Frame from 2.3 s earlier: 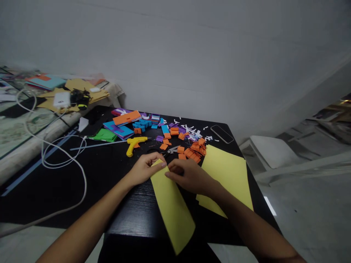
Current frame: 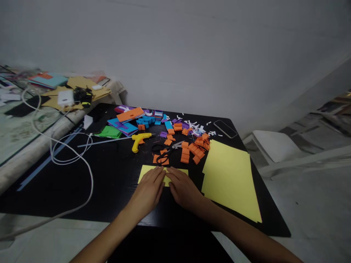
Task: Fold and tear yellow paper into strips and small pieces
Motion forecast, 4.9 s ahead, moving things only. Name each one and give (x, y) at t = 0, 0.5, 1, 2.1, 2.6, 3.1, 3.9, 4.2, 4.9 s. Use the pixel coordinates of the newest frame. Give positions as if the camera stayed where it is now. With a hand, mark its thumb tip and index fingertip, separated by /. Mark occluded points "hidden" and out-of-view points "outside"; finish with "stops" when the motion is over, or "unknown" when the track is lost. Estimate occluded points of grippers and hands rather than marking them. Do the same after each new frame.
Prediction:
yellow paper piece: (164, 176) (164, 176) (164, 177) (166, 183) (167, 183) (166, 183) (167, 183) stops
left hand: (162, 183)/(167, 172) (160, 182)/(162, 172) (157, 182)/(156, 171) (158, 190)/(158, 177) (158, 190)/(157, 178) (158, 190)/(158, 178) (158, 189)/(158, 178) (158, 190)/(157, 178) (170, 174)/(166, 177)
right hand: (171, 184)/(163, 174) (174, 184)/(166, 176) (167, 188)/(159, 178) (173, 182)/(168, 178) (175, 180)/(170, 173) (173, 176)/(174, 179) (181, 172)/(183, 179) (191, 172)/(194, 179) (178, 179)/(178, 180)

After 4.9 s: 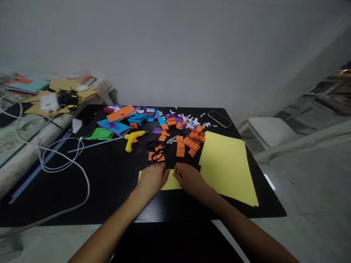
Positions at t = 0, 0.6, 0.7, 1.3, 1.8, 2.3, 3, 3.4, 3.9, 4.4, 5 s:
yellow paper piece: (167, 180) (163, 180) (163, 180) (163, 179) (163, 179) (164, 176) (162, 190) (172, 195) (171, 197) stops
left hand: (166, 170)/(163, 173) (139, 169)/(135, 178) (138, 169)/(133, 178) (138, 169)/(133, 180) (138, 170)/(135, 177) (159, 191)/(159, 179) (160, 174)/(159, 174) (157, 176)/(153, 163) (164, 180)/(167, 168) stops
right hand: (175, 174)/(175, 175) (179, 180)/(176, 176) (182, 183)/(177, 175) (183, 185)/(179, 175) (181, 181)/(179, 174) (178, 166)/(179, 167) (174, 170)/(182, 159) (172, 169)/(172, 160) (174, 175)/(169, 167) (174, 177)/(169, 167) (176, 177)/(168, 164)

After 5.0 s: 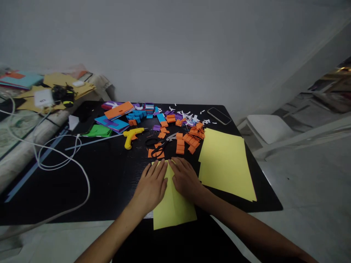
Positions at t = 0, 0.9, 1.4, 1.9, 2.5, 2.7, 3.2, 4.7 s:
yellow paper piece: (172, 194) (172, 195) (173, 196) (172, 195) (169, 185) (169, 185) (169, 185) (165, 185)
left hand: (166, 178)/(169, 164) (166, 179)/(168, 163) (166, 179)/(167, 163) (165, 179)/(165, 164) (165, 178)/(164, 164) (166, 181)/(164, 165) (165, 181)/(163, 165) (160, 182)/(159, 166)

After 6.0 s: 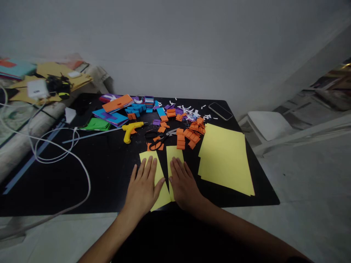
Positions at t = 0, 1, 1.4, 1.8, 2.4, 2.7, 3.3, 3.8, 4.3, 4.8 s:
yellow paper piece: (155, 180) (151, 180) (153, 183) (165, 169) (164, 178) (159, 177) (156, 172) (154, 173) (151, 178) (151, 176)
flat yellow paper strip: (176, 172) (183, 168) (189, 173) stops
left hand: (163, 178)/(156, 160) (159, 178)/(155, 160) (156, 178)/(158, 169) (167, 168)/(168, 152) (171, 148)/(170, 151) (169, 145)/(172, 152) (174, 156)/(173, 155) (176, 157)/(172, 154) (172, 148)/(167, 155) (172, 148)/(166, 155)
right hand: (171, 177)/(169, 161) (179, 172)/(171, 164) (166, 159)/(165, 160) (169, 154)/(169, 147) (171, 150)/(173, 145) (171, 149)/(172, 146) (172, 149)/(172, 149) (173, 148)/(173, 151) (170, 151)/(172, 154) (171, 152)/(171, 148)

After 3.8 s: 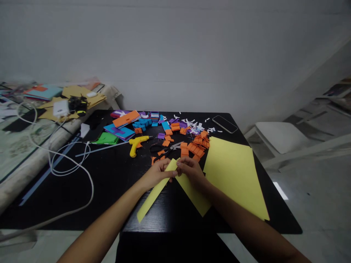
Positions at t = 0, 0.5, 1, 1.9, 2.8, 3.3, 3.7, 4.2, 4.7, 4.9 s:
yellow paper piece: (157, 190) (154, 194) (154, 192) (152, 194) (149, 194) stops
left hand: (180, 173)/(176, 170) (176, 164)/(171, 170) (175, 164)/(170, 170) (175, 165)/(170, 171) stops
right hand: (176, 163)/(177, 166) (173, 167)/(175, 169) (175, 168)/(174, 163) (173, 171)/(173, 165) stops

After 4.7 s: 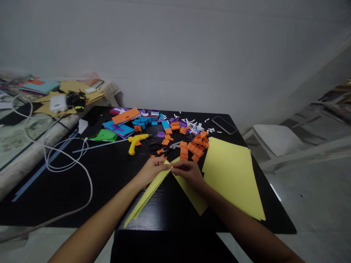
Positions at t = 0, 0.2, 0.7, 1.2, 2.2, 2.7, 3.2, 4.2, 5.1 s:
yellow paper piece: (148, 193) (148, 193) (149, 192) (151, 192) (153, 192) (157, 189) (172, 152) (181, 192) (184, 194)
left hand: (173, 166)/(168, 170) (173, 166)/(169, 169) (174, 167)/(170, 171) (173, 162)/(168, 169) (172, 162)/(168, 169) (174, 164)/(170, 170) (161, 155)/(157, 159) (174, 163)/(168, 170) (177, 168)/(170, 173)
right hand: (170, 171)/(171, 167) (171, 171)/(171, 166) (172, 168)/(174, 171) (172, 167)/(175, 171) (173, 166)/(175, 170) (174, 161)/(177, 167) (195, 147)/(194, 152) (174, 163)/(176, 169) (174, 165)/(175, 169)

